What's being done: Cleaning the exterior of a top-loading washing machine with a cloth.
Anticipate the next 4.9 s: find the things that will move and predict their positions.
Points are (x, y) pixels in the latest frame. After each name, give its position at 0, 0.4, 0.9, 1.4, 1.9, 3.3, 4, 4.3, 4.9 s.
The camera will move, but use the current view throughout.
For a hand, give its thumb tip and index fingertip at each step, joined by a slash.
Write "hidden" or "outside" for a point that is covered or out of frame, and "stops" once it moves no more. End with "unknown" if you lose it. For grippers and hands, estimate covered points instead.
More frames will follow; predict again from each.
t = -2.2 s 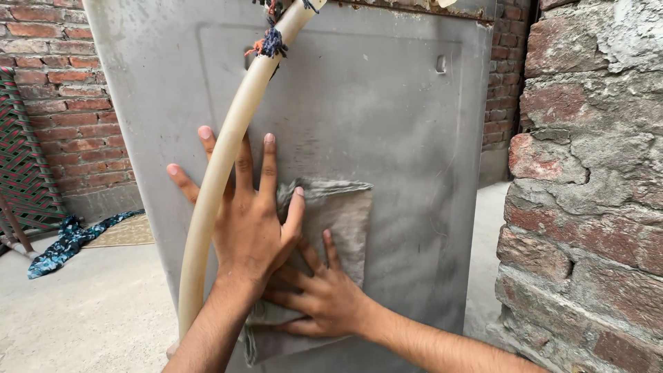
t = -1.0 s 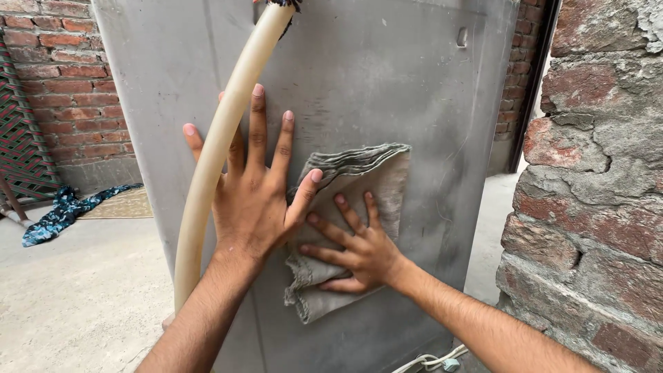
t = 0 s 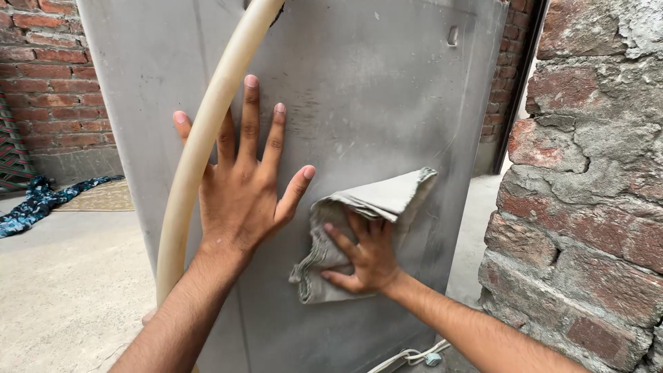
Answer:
grey cleaning cloth: (363, 233) (329, 100) (386, 95) (364, 111) (289, 273) (195, 304) (210, 310) (203, 369) (333, 231)
beige drain hose: (195, 155) (189, 154) (256, 224) stops
left hand: (313, 169)/(278, 109) (317, 186)/(291, 121) (220, 63)/outside (182, 89)/(135, 34) (152, 140)/(56, 79) (107, 209)/(166, 204) (132, 258)/(179, 259) (155, 271)/(196, 293) (148, 253)/(167, 246)
right hand: (322, 272)/(329, 222) (245, 145)/(258, 87) (326, 105)/(366, 56) (288, 110)/(340, 67) (284, 320)/(269, 297) (190, 370)/(158, 331) outside/(180, 338) outside (295, 293)/(284, 250)

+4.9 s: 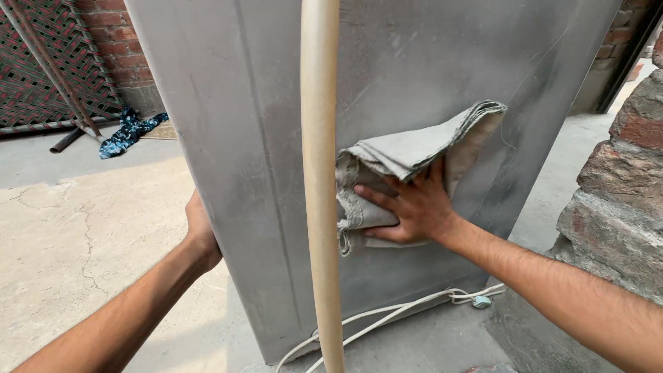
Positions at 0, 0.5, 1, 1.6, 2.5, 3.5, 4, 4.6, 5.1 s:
grey cleaning cloth: (414, 171) (466, 254) (527, 170) (469, 128) (519, 181) (488, 202) (544, 127) (508, 208) (416, 272)
left hand: (224, 180)/(241, 176) (258, 182)/(196, 147) (351, 186)/(363, 137) (363, 170)/(379, 124) (374, 173)/(389, 123) (375, 164)/(388, 118) (396, 147)/(407, 93) (397, 140)/(410, 88) (390, 136)/(404, 86)
right hand: (366, 235)/(357, 188) (473, 230)/(481, 257) (514, 128)/(558, 142) (391, 172)/(435, 113) (513, 145)/(555, 164) (518, 152)/(523, 188) (500, 110)/(568, 88) (520, 171)/(539, 196) (438, 260)/(434, 279)

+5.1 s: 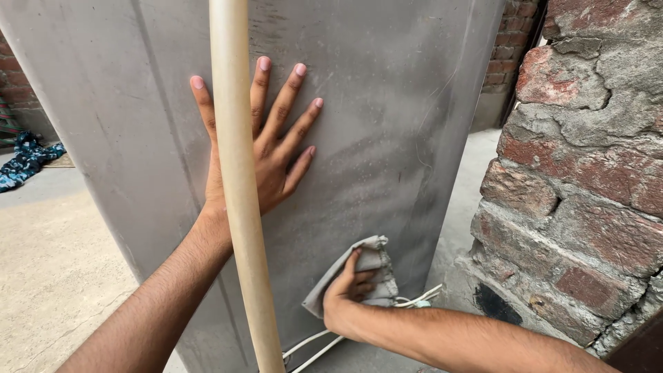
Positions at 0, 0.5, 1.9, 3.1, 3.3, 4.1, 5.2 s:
grey cleaning cloth: (357, 277) (379, 253) (267, 276) (333, 325) (330, 337) (343, 372) (369, 331)
white power cord: (326, 337) (326, 337) (326, 337) (345, 339) (347, 341) (324, 348) (329, 365)
left hand: (313, 146)/(322, 97) (301, 198)/(310, 151) (207, 340)/(133, 318) (317, 369)/(314, 330) outside/(309, 345) (302, 367)/(299, 361) outside
right hand: (376, 263)/(375, 281) (380, 224)/(396, 246) (287, 311)/(253, 319) (324, 326)/(302, 325) (317, 329)/(312, 327) (356, 361)/(336, 351) (397, 306)/(378, 299)

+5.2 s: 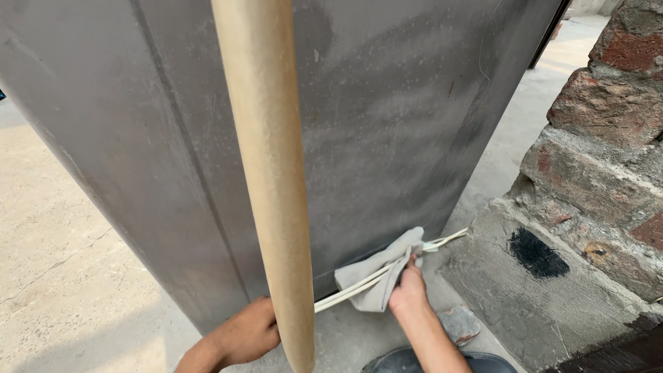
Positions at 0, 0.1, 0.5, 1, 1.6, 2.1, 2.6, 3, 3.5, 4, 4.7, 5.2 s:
grey cleaning cloth: (379, 274) (396, 260) (392, 275) (425, 279) (406, 269) (402, 266) (409, 269) (407, 277) (356, 282) (394, 254) (385, 238) (352, 244)
white power cord: (352, 290) (356, 286) (360, 288) (364, 266) (363, 267) (354, 273) (355, 276) (357, 273) (351, 279) (374, 260) (366, 242) (369, 210)
left hand: (302, 321)/(307, 312) (282, 326)/(281, 336) (278, 327)/(281, 328) (309, 302)/(315, 289) (299, 299)/(319, 281) (297, 296)/(301, 293) (300, 305)/(310, 288) (298, 305)/(305, 284) (321, 297)/(319, 309) (310, 296)/(318, 297) (282, 321)/(295, 293) (298, 240)/(297, 277)
right hand: (410, 251)/(390, 244) (426, 240)/(412, 234) (428, 262)/(412, 258) (466, 251)/(440, 249) (426, 232)/(427, 240) (437, 235)/(424, 244) (425, 243)/(429, 237) (436, 240)/(431, 239) (385, 248)/(377, 251) (410, 237)/(405, 242) (393, 223)/(396, 216) (319, 284)/(313, 272)

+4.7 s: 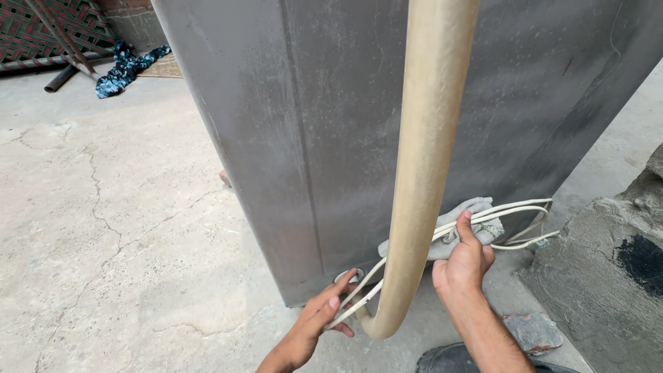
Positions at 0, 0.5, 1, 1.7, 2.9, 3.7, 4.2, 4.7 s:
grey cleaning cloth: (454, 230) (418, 234) (368, 242) (388, 283) (317, 284) (413, 263) (423, 279) (526, 231)
white power cord: (440, 232) (447, 197) (439, 189) (432, 205) (407, 228) stops
left hand: (344, 304)/(355, 278) (361, 225)/(358, 263) (348, 214)/(388, 258) (357, 242)/(369, 269) (240, 264)/(274, 258) (245, 211)/(240, 194) (389, 195)/(394, 145) (406, 156)/(425, 95)
right hand: (465, 214)/(468, 207) (381, 271)/(373, 259) (344, 285)/(355, 268) (358, 276)/(370, 269) (359, 265)/(336, 265) (442, 241)/(417, 228) (441, 270)/(423, 261) (537, 210)/(513, 213)

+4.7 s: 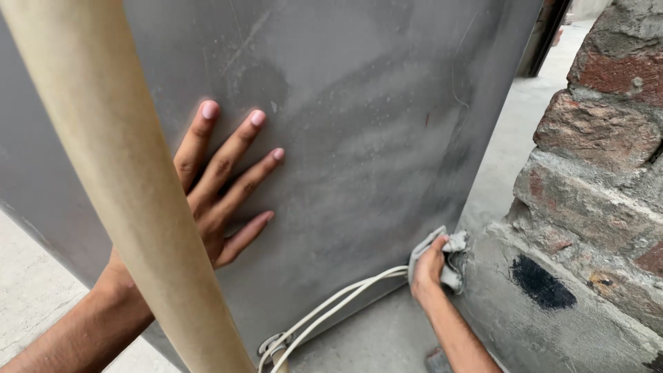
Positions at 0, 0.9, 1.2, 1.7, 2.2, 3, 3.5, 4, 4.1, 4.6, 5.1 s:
grey cleaning cloth: (439, 259) (542, 71) (477, 223) outside (425, 1) outside hidden hidden hidden outside hidden
right hand: (445, 239)/(429, 241) (471, 103)/(548, 50) (502, 163)/(521, 172) outside (366, 3)/outside outside unknown

